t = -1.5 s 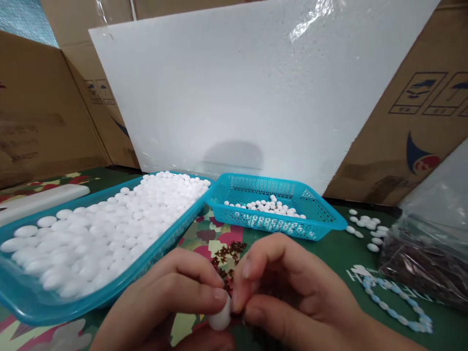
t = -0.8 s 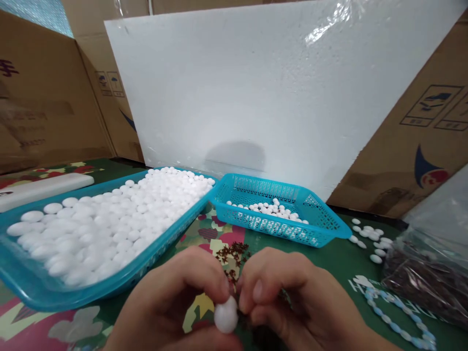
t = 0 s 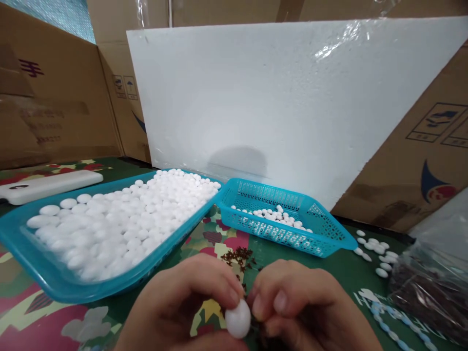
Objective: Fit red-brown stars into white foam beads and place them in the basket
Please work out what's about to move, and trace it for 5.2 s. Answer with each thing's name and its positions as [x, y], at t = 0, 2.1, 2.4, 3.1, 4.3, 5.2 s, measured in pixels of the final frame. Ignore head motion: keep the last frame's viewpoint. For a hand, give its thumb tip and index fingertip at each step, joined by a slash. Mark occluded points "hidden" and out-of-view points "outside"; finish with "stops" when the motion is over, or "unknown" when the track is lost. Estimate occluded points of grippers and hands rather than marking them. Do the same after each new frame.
white foam bead: [238, 319] hidden [262, 340] [257, 333] [212, 281] [221, 294]

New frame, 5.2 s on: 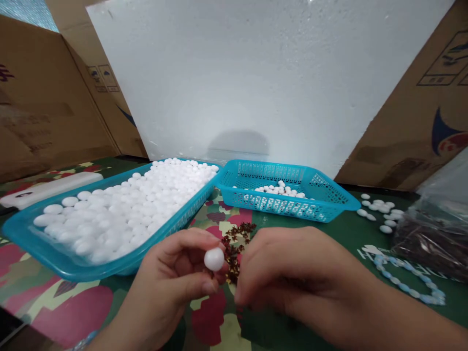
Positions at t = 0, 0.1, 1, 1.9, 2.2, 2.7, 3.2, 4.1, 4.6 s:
white foam bead: [214, 259] [216, 262] [219, 268] [222, 267] [223, 266] [226, 271] [224, 280] [208, 244] [219, 248]
small red-brown star: hidden hidden [234, 274] [235, 268] hidden hidden hidden [215, 236] [228, 245]
left hand: [225, 282]/[209, 246] [232, 289]/[214, 252] [229, 293]/[215, 262] [230, 286]/[221, 258] [232, 283]/[221, 262] [235, 282]/[227, 277] [236, 298]/[222, 288] [213, 245]/[198, 223] [227, 250]/[214, 235]
right hand: [241, 282]/[233, 314] [239, 271]/[231, 300] [230, 273]/[237, 280] [242, 264]/[246, 282] [249, 257]/[238, 285] [250, 264]/[237, 284] [244, 257]/[241, 282] [218, 268]/[211, 244] [215, 260]/[219, 243]

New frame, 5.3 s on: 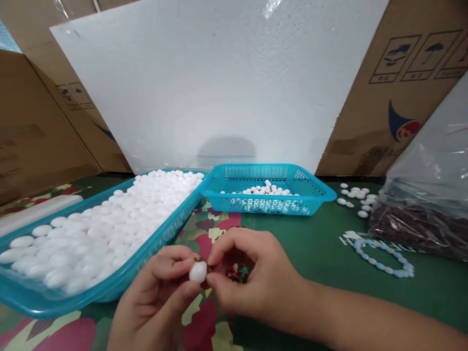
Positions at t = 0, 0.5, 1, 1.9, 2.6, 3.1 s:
white foam bead: [198, 272] [156, 251] [161, 253] [203, 280] [209, 281] hidden
small red-brown star: [207, 267] [153, 241] [164, 240] hidden hidden hidden
dark red-brown star: hidden hidden hidden [206, 269] [286, 157] hidden
left hand: [197, 282]/[188, 276] [162, 253]/[147, 246] [167, 252]/[160, 235] [210, 285]/[199, 267] [209, 286]/[203, 300] [368, 191]/[365, 195]
right hand: [206, 286]/[211, 280] [256, 245]/[245, 255] [256, 252]/[250, 267] [201, 278]/[200, 278] [284, 153]/[288, 163] unknown

